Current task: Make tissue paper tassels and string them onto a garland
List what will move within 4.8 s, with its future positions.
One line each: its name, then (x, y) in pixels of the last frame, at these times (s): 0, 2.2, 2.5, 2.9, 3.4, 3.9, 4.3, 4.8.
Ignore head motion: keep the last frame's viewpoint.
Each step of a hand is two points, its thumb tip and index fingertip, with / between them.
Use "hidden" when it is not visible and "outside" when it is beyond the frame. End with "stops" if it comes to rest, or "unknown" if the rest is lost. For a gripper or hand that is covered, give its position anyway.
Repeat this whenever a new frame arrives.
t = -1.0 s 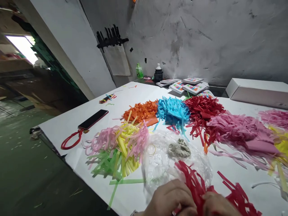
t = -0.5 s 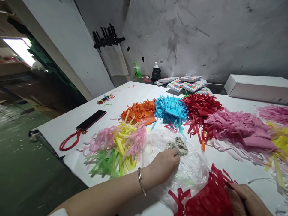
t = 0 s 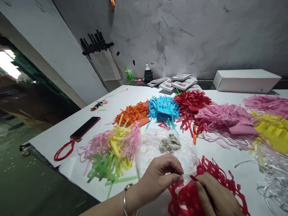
red tissue paper tassel: (189, 195) (130, 142) (130, 139) stops
fringed red tissue paper sheet: (218, 183) (218, 183) (205, 213) outside outside outside (210, 208) (209, 203)
left hand: (185, 179)/(181, 177) (105, 145)/(107, 140) outside outside (198, 201)/(195, 181) outside (189, 196)/(192, 202) (187, 192)/(195, 191)

